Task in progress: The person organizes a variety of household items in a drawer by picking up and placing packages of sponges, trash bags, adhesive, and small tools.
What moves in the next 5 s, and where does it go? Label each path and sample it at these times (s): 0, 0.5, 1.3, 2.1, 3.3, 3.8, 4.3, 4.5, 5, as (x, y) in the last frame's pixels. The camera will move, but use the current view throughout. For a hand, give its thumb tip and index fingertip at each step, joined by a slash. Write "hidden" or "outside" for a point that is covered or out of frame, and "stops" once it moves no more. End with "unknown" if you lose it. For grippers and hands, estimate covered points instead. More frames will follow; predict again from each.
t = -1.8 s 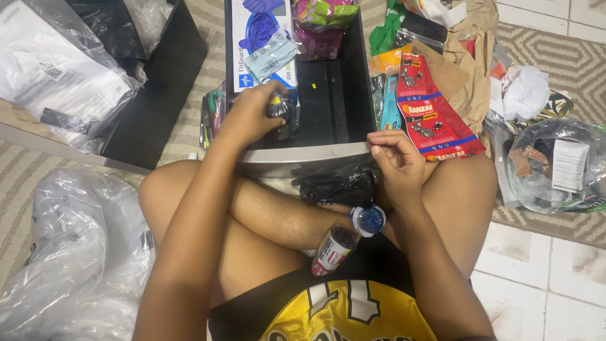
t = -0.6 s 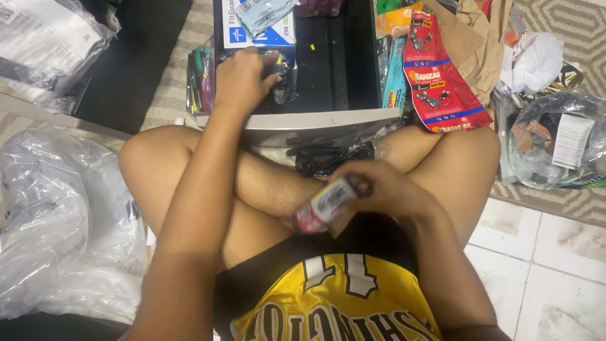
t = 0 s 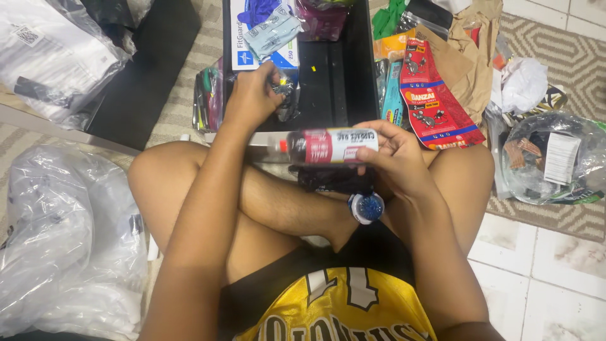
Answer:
garbage bag roll with red and white label: (333, 147) (325, 82) (254, 116) hidden (242, 103) stops
unwrapped black trash bag roll: (333, 180) (333, 180) (333, 180) (332, 175) (327, 172) (327, 183) (330, 186) (321, 192) (282, 172)
left hand: (277, 94)/(274, 81) (252, 78)/(262, 76) (239, 96)/(239, 82) (309, 110)/(313, 102) (322, 159)/(324, 143) (304, 169)/(327, 158) (310, 179)/(329, 174) (311, 162)/(317, 155) (258, 136)/(275, 121)
right hand: (356, 152)/(353, 128) (307, 112)/(320, 77) (273, 125)/(259, 122) (345, 196)/(368, 157) (386, 165)/(366, 159) (405, 154)/(426, 136) (510, 106)/(544, 82) (457, 140)/(494, 106) (324, 228)/(330, 170)

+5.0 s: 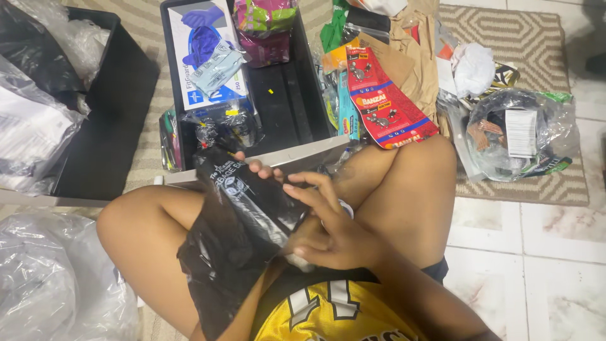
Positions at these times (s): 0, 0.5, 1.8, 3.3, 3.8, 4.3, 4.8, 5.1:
unwrapped black trash bag roll: (248, 202) (225, 225) (205, 205) (364, 188) (352, 186) stops
trash bag pack with yellow label: hidden hidden (296, 178) (265, 191) (286, 185) (277, 166) (220, 143) (224, 142)
left hand: (224, 169)/(239, 151) (184, 193)/(204, 170) (191, 190)/(184, 174) (244, 151)/(249, 139) (268, 140)/(278, 131) (257, 165)/(262, 135) (217, 136)/(207, 121) (221, 146)/(216, 129)
right hand: (300, 249)/(293, 192) (272, 243)/(269, 195) (249, 230)/(248, 237) (366, 158)/(370, 151) (315, 200)/(306, 189) (301, 179)/(294, 165) (329, 143)/(323, 137) (325, 169)/(331, 166)

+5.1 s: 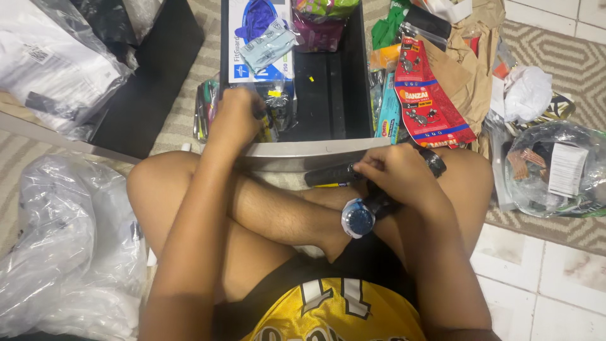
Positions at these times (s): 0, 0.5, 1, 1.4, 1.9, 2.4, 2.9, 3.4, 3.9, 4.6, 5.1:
trash bag pack with yellow label: (333, 176) (335, 181) (339, 166) (335, 136) (333, 114) (282, 116) (285, 122) stops
empty clear and yellow trash bag wrapper: hidden hidden hidden hidden hidden hidden hidden hidden (397, 69) (409, 120) (359, 169)
left hand: (261, 124)/(260, 107) (288, 116)/(290, 119) (283, 118)/(286, 111) (283, 116)/(286, 114) (282, 109)/(277, 88) (276, 111)/(278, 97) (274, 114)/(272, 104) (295, 106)/(297, 74) (322, 100)/(327, 89) (390, 175)/(397, 122) (356, 150)/(354, 100)
right hand: (359, 166)/(365, 165) (352, 182)/(354, 178) (391, 129)/(384, 142) (398, 103)/(392, 120) (348, 87)/(349, 104) (289, 115)/(289, 115) (404, 115)/(416, 115) (413, 122)/(414, 114) (414, 45)/(418, 42) (460, 49)/(471, 35) (391, 124)/(396, 113)

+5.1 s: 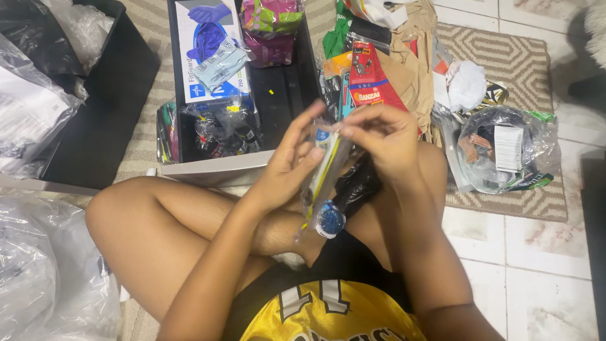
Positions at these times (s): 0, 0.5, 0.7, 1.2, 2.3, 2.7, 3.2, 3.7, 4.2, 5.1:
unwrapped black trash bag roll: (358, 188) (358, 188) (358, 188) (358, 188) (368, 185) (361, 192) (403, 164) (379, 171) (365, 188) (353, 198)
empty clear and yellow trash bag wrapper: (323, 175) (287, 200) (303, 202) (317, 186) (306, 189) (305, 184) (311, 177) (314, 186) (314, 195) (303, 197)
left hand: (316, 158)/(308, 110) (299, 175)/(303, 159) (304, 195)/(318, 184) (319, 184)/(312, 171) (301, 188)/(311, 165) (293, 185)/(303, 167) (309, 177)/(311, 169) (327, 198)/(328, 164) (322, 192)/(326, 158) (322, 222)/(337, 174)
right hand: (346, 129)/(349, 118) (323, 221)/(327, 203) (321, 216)/(316, 203) (340, 207)/(335, 196) (376, 182)/(392, 155) (348, 220)/(342, 182) (411, 150)/(401, 138) (357, 165)/(363, 152) (324, 188)/(337, 174) (310, 223)/(323, 185)

